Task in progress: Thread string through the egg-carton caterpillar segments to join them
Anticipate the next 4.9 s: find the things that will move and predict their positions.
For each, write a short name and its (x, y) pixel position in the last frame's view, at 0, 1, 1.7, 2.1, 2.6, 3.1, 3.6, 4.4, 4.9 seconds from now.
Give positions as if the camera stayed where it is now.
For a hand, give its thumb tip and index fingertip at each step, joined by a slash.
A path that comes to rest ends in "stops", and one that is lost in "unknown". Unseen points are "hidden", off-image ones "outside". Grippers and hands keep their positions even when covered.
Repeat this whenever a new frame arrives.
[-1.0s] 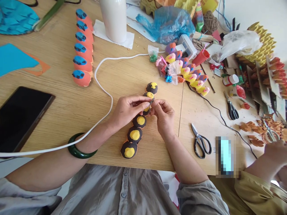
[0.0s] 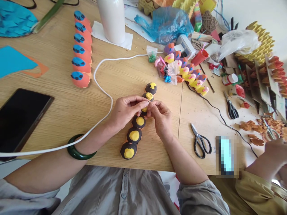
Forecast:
right hand: (150, 102)/(150, 106) (150, 103)/(151, 102) (150, 106)/(149, 104) (150, 106)/(148, 106) (151, 104)/(150, 104) (152, 105)/(149, 102) (150, 105)/(148, 104) (155, 101)/(152, 107) (153, 101)/(151, 110)

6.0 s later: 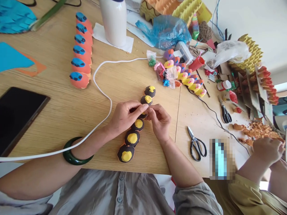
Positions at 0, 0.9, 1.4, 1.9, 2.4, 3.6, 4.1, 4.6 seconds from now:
left hand: (147, 106)/(144, 115) (148, 108)/(150, 106) (149, 108)/(148, 110) (149, 106)/(147, 110) (147, 104)/(143, 115) (144, 102)/(145, 110) (147, 105)/(148, 107) (148, 109)/(148, 111)
right hand: (148, 110)/(146, 113) (154, 105)/(149, 115) (154, 106)/(149, 115) (147, 110)/(147, 109) (149, 108)/(149, 108) (153, 104)/(151, 112) stops

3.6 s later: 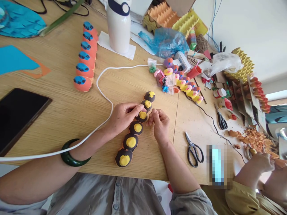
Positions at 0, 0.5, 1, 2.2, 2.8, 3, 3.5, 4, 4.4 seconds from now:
left hand: (144, 105)/(145, 112) (147, 108)/(148, 110) (148, 112)/(148, 114) (149, 112)/(150, 109) (148, 108)/(147, 110) (149, 108)/(146, 110) (149, 111)/(147, 113) (149, 112)/(148, 113) (150, 110)/(145, 116)
right hand: (153, 107)/(151, 115) (151, 108)/(150, 116) (153, 108)/(148, 120) (151, 108)/(149, 117) (151, 110)/(151, 110) (148, 113)/(148, 110) (149, 111)/(149, 111) (148, 111)/(147, 111) (148, 112)/(145, 112)

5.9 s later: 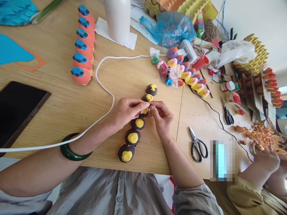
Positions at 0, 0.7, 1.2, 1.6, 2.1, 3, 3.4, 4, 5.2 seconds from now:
small piece of dark clay: (150, 105) (150, 104) (150, 106) (150, 105) (154, 100) (153, 99) (154, 99) (155, 101) (155, 107)
left hand: (151, 104)/(147, 110) (151, 103)/(149, 109) (151, 105)/(149, 106) (151, 105)/(149, 106) (144, 98)/(146, 93) (145, 102)/(147, 94) (145, 102)/(147, 94) (134, 78)/(153, 87) (156, 113)/(156, 110)
right hand: (150, 106)/(149, 105) (151, 105)/(151, 107) (151, 105)/(151, 108) (150, 105)/(151, 107) (155, 99)/(154, 102) (153, 98)/(153, 100) (159, 105)/(153, 101) (158, 107)/(155, 101) (158, 106)/(153, 115)

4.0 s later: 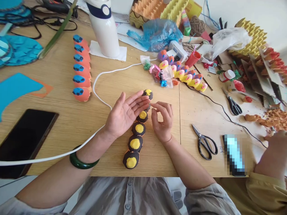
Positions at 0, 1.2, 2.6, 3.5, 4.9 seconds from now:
small piece of dark clay: (150, 105) (150, 110) stops
left hand: (124, 88)/(145, 92) (151, 116)/(151, 113) (140, 102)/(143, 110) (148, 111)/(148, 114) (147, 111)/(149, 110)
right hand: (154, 110)/(149, 105) (152, 109)/(150, 119) (151, 106)/(151, 113) (149, 107)/(148, 120) (148, 107)/(148, 117)

